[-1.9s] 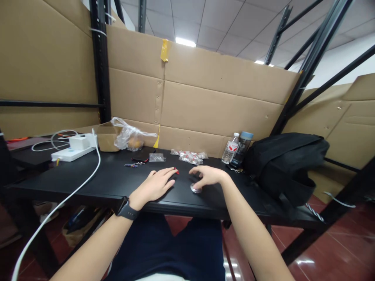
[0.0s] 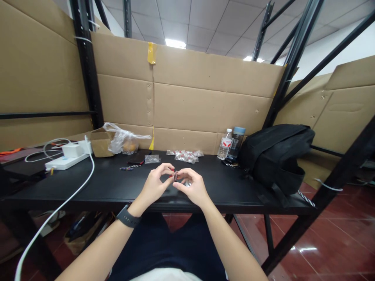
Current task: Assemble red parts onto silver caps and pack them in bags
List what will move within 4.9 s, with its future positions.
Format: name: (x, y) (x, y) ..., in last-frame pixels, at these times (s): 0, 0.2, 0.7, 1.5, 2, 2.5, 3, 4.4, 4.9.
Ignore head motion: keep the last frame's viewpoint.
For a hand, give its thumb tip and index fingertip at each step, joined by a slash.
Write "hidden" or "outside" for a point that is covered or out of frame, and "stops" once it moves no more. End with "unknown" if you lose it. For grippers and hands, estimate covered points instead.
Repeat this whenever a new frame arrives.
left hand: (173, 177)/(173, 170) (172, 178)/(172, 173) (173, 176)/(167, 173) (175, 176)/(168, 174) (175, 177)/(171, 172) (173, 177)/(169, 171) (158, 179)/(164, 167) (171, 189)/(178, 167) (177, 192)/(177, 169)
right hand: (174, 184)/(177, 175) (174, 185)/(177, 175) (179, 176)/(175, 176) (179, 178)/(177, 179) (181, 177)/(180, 179) (181, 178)/(179, 179) (180, 178)/(179, 180) (179, 181)/(177, 181) (179, 182)/(177, 182)

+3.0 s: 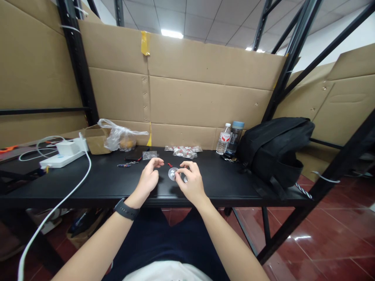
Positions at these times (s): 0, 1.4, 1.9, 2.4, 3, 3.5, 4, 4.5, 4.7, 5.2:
round silver cap: (173, 174) (172, 175) (172, 176) (171, 176) (170, 175) (171, 175) (172, 182) stops
round silver cap: hidden hidden hidden hidden hidden hidden hidden (191, 181) (193, 183) (196, 191)
left hand: (156, 175)/(162, 163) (169, 184)/(176, 162) (175, 187)/(175, 164) (176, 186)/(176, 166) (175, 187)/(176, 168) (176, 182)/(177, 168) (177, 185)/(178, 180) (163, 176)/(170, 167) (165, 177)/(173, 168) (171, 166)/(173, 169)
right hand: (178, 173)/(177, 175) (177, 176)/(175, 177) (177, 177)/(175, 177) (176, 177)/(175, 178) (176, 177)/(174, 177) (178, 174)/(176, 173) (178, 180)/(178, 174) (193, 185)/(188, 181) (196, 192)/(190, 184) (199, 201)/(193, 193)

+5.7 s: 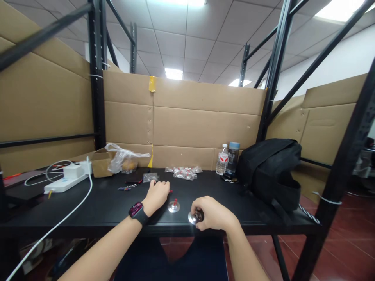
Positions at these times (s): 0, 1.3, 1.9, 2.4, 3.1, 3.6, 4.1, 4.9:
round silver cap: (194, 217) (187, 194) (176, 195) (175, 195) (176, 195) (175, 195) (175, 195) (182, 203)
small red part: (171, 191) (173, 192) (174, 194) (173, 193) (173, 194) (173, 195) (176, 197) (181, 202)
left hand: (168, 189)/(167, 192) (169, 192)/(171, 193) (172, 195)/(175, 195) (172, 196)/(175, 196) (171, 197)/(175, 196) (171, 196)/(175, 196) (172, 197)/(176, 197) (181, 204)/(183, 197)
right hand: (201, 229)/(194, 219) (191, 205)/(188, 193) (176, 205)/(179, 194) (174, 205)/(178, 193) (175, 205)/(178, 194) (174, 206)/(178, 195) (174, 206)/(178, 197) (185, 196)/(185, 199)

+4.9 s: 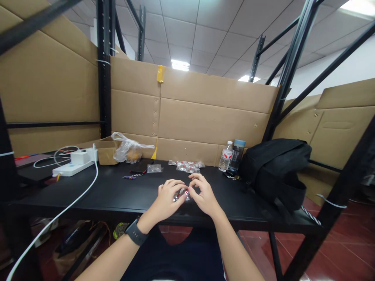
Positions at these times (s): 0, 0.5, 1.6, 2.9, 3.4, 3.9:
round silver cap: (176, 198) (179, 197) (179, 189) (198, 200) (189, 196) (185, 193)
round silver cap: (186, 194) (192, 198) (181, 189) (198, 198) (189, 195) (186, 193)
small red part: (186, 193) (195, 194) (185, 191) (198, 194) (191, 193) (184, 191)
small clear plastic bag: (155, 168) (155, 168) (155, 168) (185, 192) (187, 195) (186, 198)
left hand: (185, 195)/(187, 189) (178, 194)/(181, 199) (179, 188)/(181, 189) (183, 210)/(190, 205) (183, 213)/(193, 209) (175, 201)/(185, 193)
right hand: (190, 188)/(190, 191) (197, 198)/(193, 198) (179, 199)/(180, 182) (195, 206)/(196, 199) (193, 198)/(194, 194) (195, 193)/(191, 187)

